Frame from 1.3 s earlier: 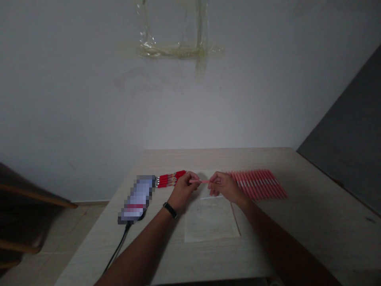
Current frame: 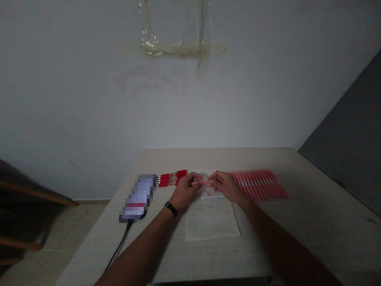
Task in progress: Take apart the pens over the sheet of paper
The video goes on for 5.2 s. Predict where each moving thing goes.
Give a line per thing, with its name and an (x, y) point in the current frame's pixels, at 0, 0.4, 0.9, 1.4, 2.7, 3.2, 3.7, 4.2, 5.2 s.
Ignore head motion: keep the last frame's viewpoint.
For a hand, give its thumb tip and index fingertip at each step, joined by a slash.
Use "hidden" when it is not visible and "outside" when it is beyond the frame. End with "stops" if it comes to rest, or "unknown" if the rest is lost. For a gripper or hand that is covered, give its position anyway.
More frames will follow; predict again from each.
pink pen barrel, front half: (198, 182) (198, 177) (197, 177) (202, 186) (203, 186) (201, 190) stops
pink pen barrel, rear half: (207, 182) (206, 184) (206, 183) (211, 184) (214, 184) stops
left hand: (203, 182)/(202, 181) (203, 179)/(201, 179) (200, 177)/(200, 179) (201, 188)/(202, 186) (203, 188)/(201, 188) (198, 184)/(199, 181) (189, 171)/(186, 180) (191, 172)/(190, 179) (193, 177)/(194, 178)
right hand: (209, 181)/(210, 181) (207, 187)/(207, 186) (207, 189)/(209, 187) (210, 184)/(213, 186) (213, 183)/(215, 186) (217, 178)/(219, 182) (224, 170)/(231, 179) (226, 168)/(233, 177) (222, 173)/(228, 181)

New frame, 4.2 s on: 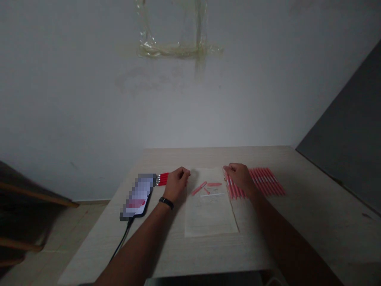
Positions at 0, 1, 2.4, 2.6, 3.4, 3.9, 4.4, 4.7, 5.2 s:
left hand: (190, 171)/(189, 178) (192, 176)/(194, 177) (193, 178)/(195, 179) (193, 178)/(196, 179) (195, 179)/(197, 180) (205, 187)/(205, 188) (200, 182)/(200, 184) stops
right hand: (225, 167)/(232, 176) (221, 172)/(227, 180) (219, 174)/(226, 182) (219, 174)/(226, 182) (214, 190)/(214, 189) (208, 189)/(208, 189) (210, 190)/(210, 190) stops

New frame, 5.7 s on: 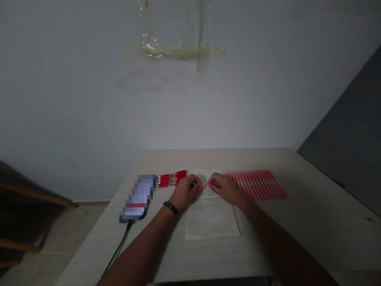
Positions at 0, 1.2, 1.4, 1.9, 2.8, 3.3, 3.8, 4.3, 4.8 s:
white pen refill: (211, 197) (211, 197) (211, 197) (211, 197) (211, 197) (211, 197) (211, 197) (210, 196) (207, 188)
left hand: (201, 184)/(201, 186) (206, 187)/(204, 184) (202, 186)/(200, 184) (201, 192)/(202, 186) (201, 189)/(204, 184) (200, 188)/(202, 185) (201, 186)/(201, 177) (199, 190)/(199, 189) (197, 187)/(205, 187)
right hand: (209, 186)/(209, 186) (208, 186)/(208, 186) (211, 184)/(211, 183) (211, 184)/(211, 183) (212, 182)/(208, 177) (214, 182)/(211, 179) (217, 190)/(217, 191) (219, 195)/(219, 195) (216, 189)/(215, 189)

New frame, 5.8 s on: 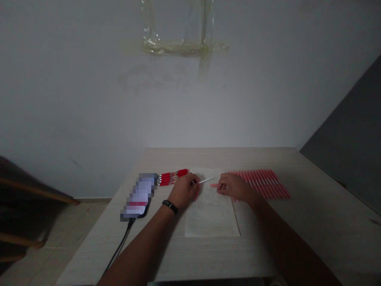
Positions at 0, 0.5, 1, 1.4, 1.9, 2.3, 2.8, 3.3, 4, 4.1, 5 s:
pink pen barrel, front half: (196, 195) (196, 195) (196, 195) (196, 195) (196, 195) (196, 195) (196, 195) (196, 195) (196, 195) (198, 190) (198, 179)
pink pen barrel, rear half: (214, 185) (214, 185) (214, 185) (214, 185) (217, 180) (219, 175) (215, 180) (209, 186) (210, 180) (212, 179) (217, 175)
left hand: (199, 185)/(200, 186) (197, 185)/(199, 187) (198, 186)/(201, 187) (199, 187)/(202, 188) (199, 186)/(200, 187) (198, 186)/(199, 188) (198, 187)/(202, 188) (202, 183)/(206, 177) (197, 177)/(197, 173) (198, 185)/(197, 181) (200, 181)/(200, 179)
right hand: (220, 192)/(221, 192) (222, 182)/(220, 181) (221, 181)/(218, 181) (215, 184)/(214, 182) (222, 181)/(220, 181) (222, 176)/(221, 175) (217, 180)/(217, 181) (208, 187)/(208, 187) (211, 183)/(209, 182) (212, 182)/(210, 181) (220, 178)/(216, 177)

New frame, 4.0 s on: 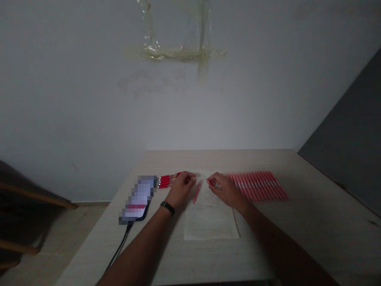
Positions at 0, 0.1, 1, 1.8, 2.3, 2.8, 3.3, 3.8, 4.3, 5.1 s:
pink pen barrel, front half: (196, 193) (198, 191) (198, 181) (197, 179) (198, 180) (202, 185) (202, 183) (203, 185) (203, 184) (201, 180)
pink pen barrel, rear half: (210, 182) (211, 180) (216, 177) (219, 176) (217, 177) (212, 183) (214, 181) (213, 183) (213, 182) (207, 171)
left hand: (196, 179)/(197, 175) (197, 187)/(196, 182) (199, 183)/(199, 180) (198, 180)/(199, 179) (198, 182)/(201, 180) (200, 186)/(204, 186) (200, 185)/(203, 185) (200, 186)/(204, 185) (201, 186)/(205, 185) (202, 183)/(201, 183)
right hand: (210, 185)/(208, 184) (211, 184)/(209, 182) (219, 180)/(215, 179) (221, 177)/(217, 176) (221, 178)/(216, 177) (215, 182)/(211, 177) (215, 182)/(216, 182) (215, 181)/(217, 185) (216, 180)/(218, 185) (214, 193)/(213, 187)

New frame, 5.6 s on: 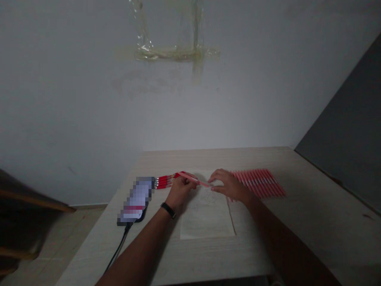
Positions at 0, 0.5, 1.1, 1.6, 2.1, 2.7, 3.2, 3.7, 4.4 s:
pink pen barrel, front half: (202, 183) (203, 184) (203, 182) (211, 174) (207, 184) (210, 185) (209, 182) (224, 170) (206, 181)
pink pen barrel, rear half: (186, 176) (187, 176) (188, 175) (193, 175) (218, 175) (219, 176) (219, 175) (209, 167) (190, 174)
left hand: (198, 182)/(197, 182) (199, 182)/(199, 184) (199, 181)/(199, 181) (196, 177)/(194, 177) (205, 199)/(204, 183) (203, 203)/(203, 178) (203, 202)/(203, 179) (205, 191)/(203, 177) (196, 175)/(198, 178)
right hand: (212, 190)/(209, 184) (210, 188)/(209, 188) (210, 187)/(209, 186) (216, 175)/(216, 175) (213, 177)/(213, 180) (212, 177)/(214, 182) (213, 176)/(214, 180) (219, 169)/(221, 169) (210, 187)/(205, 182)

